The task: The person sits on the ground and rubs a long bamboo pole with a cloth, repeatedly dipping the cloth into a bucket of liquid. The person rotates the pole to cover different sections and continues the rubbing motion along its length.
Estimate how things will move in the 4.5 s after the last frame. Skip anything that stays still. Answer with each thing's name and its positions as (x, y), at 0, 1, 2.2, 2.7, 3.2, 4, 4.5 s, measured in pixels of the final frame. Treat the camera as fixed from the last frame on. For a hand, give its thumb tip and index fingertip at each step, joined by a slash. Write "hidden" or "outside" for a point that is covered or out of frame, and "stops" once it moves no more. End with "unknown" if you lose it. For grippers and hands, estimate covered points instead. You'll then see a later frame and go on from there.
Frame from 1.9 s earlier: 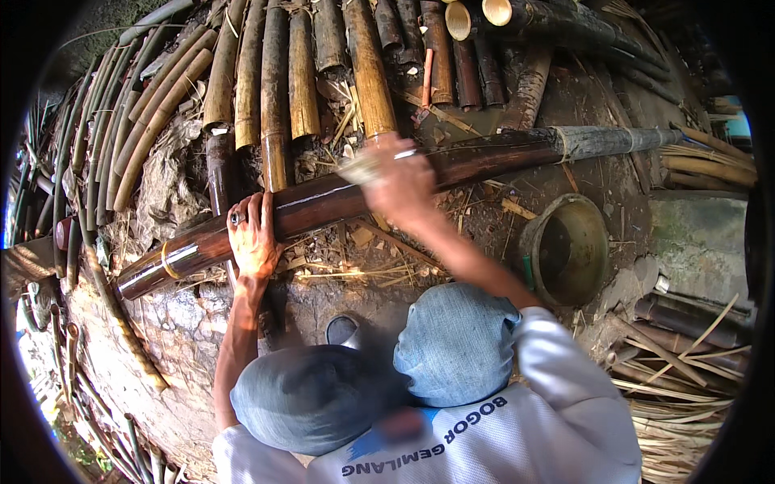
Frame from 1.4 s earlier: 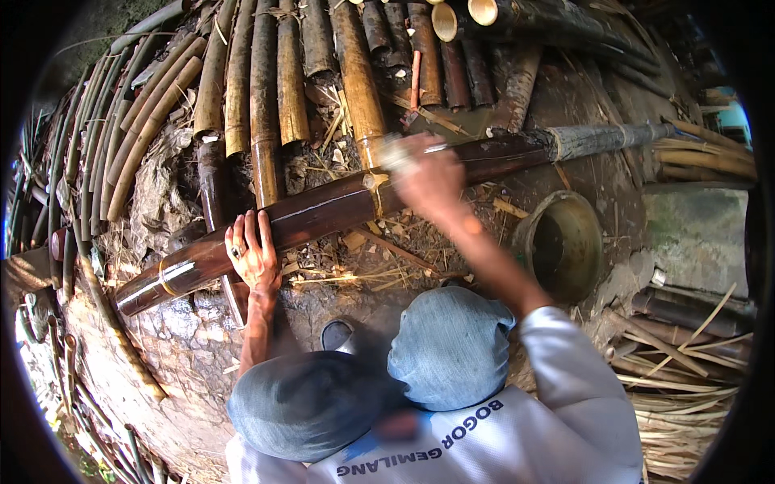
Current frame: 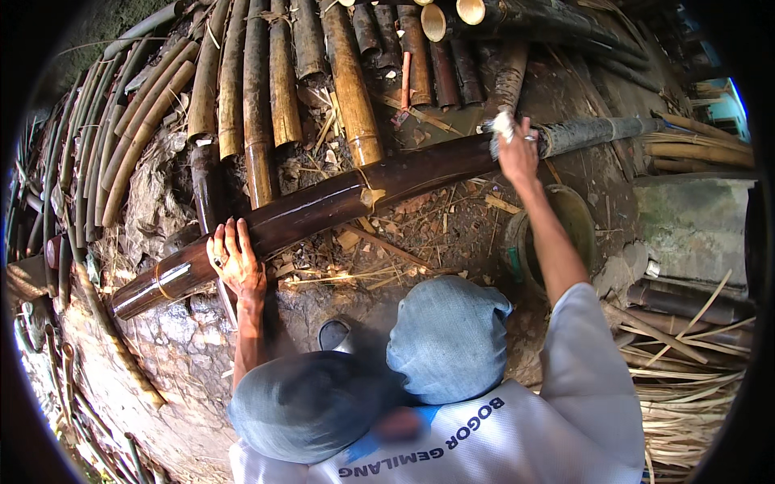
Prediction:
long dark bamboo pole: (369, 186) (372, 186) (363, 189) (358, 184) (358, 186) (404, 177) (397, 176)
whitish cloth: (501, 127) (489, 126) (392, 144) (531, 158) (513, 218) (516, 119) (446, 143)
left hand: (242, 257)/(230, 221) (250, 262)/(237, 228) (244, 265)/(232, 228) (249, 269)/(225, 225) (273, 228)/(239, 211) (389, 218)/(359, 157) (304, 249)/(292, 191)
right hand: (470, 133)/(486, 119) (457, 137)/(469, 115) (385, 162)/(403, 158) (530, 158)/(517, 161) (508, 224)/(507, 225) (496, 127)/(511, 117) (453, 152)/(467, 124)

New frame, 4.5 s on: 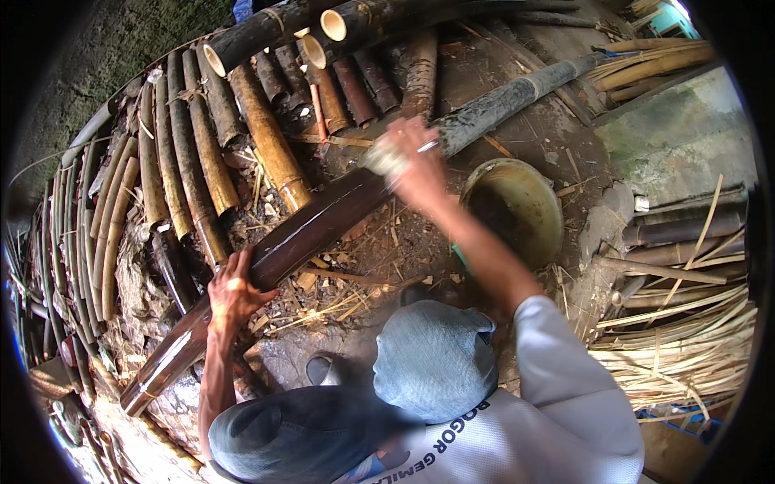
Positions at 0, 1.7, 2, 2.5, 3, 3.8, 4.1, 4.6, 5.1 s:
long dark bamboo pole: (345, 203) (346, 233) (339, 233) (321, 245) (325, 243) (324, 208) (334, 212) (327, 206) (316, 202)
whitish cloth: (384, 157) (372, 170) (418, 137) (361, 187) (337, 206) (347, 157) (411, 134) (406, 136) (384, 141)
left hand: (277, 293)/(253, 245) (237, 327)/(227, 309) (238, 327)/(225, 306) (239, 327)/(227, 303) (242, 330)/(223, 300) (233, 308)/(213, 265) (221, 298)/(232, 289) (242, 324)/(207, 280) (236, 316)/(210, 273)
right hand: (394, 163)/(399, 131) (374, 189)/(387, 180) (404, 156)/(418, 137) (367, 197)/(372, 178) (351, 204)/(347, 177) (350, 171)/(346, 143) (404, 144)/(408, 111) (399, 145)/(400, 114) (388, 150)/(387, 116)

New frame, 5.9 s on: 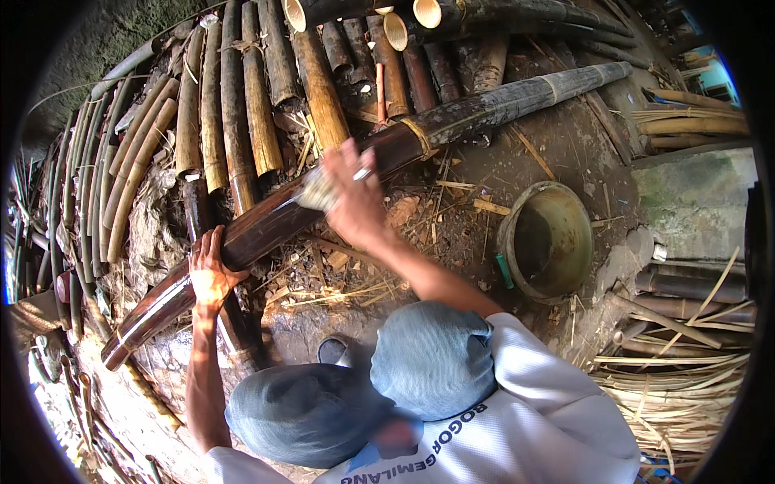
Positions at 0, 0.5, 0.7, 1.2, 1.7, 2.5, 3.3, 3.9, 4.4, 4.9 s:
long dark bamboo pole: (375, 154) (377, 147) (351, 165) (336, 177) (356, 168) (345, 184) (354, 208) (336, 239) (296, 252) (294, 250)
whitish cloth: (316, 190) (325, 183) (437, 107) (401, 126) (525, 216) (243, 272) (455, 127) (271, 306) (481, 120) (486, 137)
left hand: (239, 274)/(215, 231) (238, 274)/(218, 231) (243, 271)/(224, 228) (246, 274)/(223, 232) (249, 276)/(215, 238) (219, 166)/(265, 180) (306, 264)/(285, 220) (174, 339)/(164, 323) (353, 238)/(342, 190) (265, 300)/(246, 252)
right hand: (340, 181)/(344, 141) (347, 182)/(341, 144) (434, 119)/(448, 85) (397, 141)/(395, 120) (525, 230)/(536, 214) (260, 247)/(244, 230) (442, 139)/(445, 123) (285, 291)/(260, 281) (491, 128)/(494, 114) (483, 144)/(481, 119)

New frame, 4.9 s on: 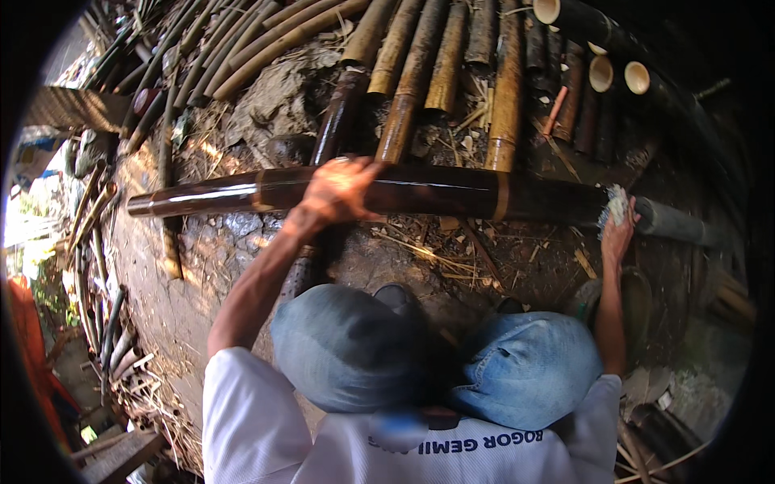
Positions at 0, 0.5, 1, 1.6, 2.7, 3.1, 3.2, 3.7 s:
long dark bamboo pole: (424, 190) (476, 191) (496, 193) (493, 190) (498, 188) (487, 190) (499, 189) (492, 180)
whitish cloth: (615, 206) (418, 191) (440, 173) (382, 162) (393, 160) (567, 181) (432, 164) (545, 161)
left hand: (365, 217)/(379, 163) (320, 220)/(318, 162) (320, 217)/(321, 163) (367, 200)/(373, 142) (334, 190)/(338, 142) (335, 185)/(342, 154) (333, 185)/(340, 153) (336, 195)/(344, 133)
right hand: (610, 210)/(619, 189) (434, 200)/(438, 170) (462, 187)/(472, 171) (414, 174)/(426, 156) (433, 174)/(442, 154) (545, 185)/(560, 180) (449, 176)/(460, 161) (537, 171)/(554, 159)

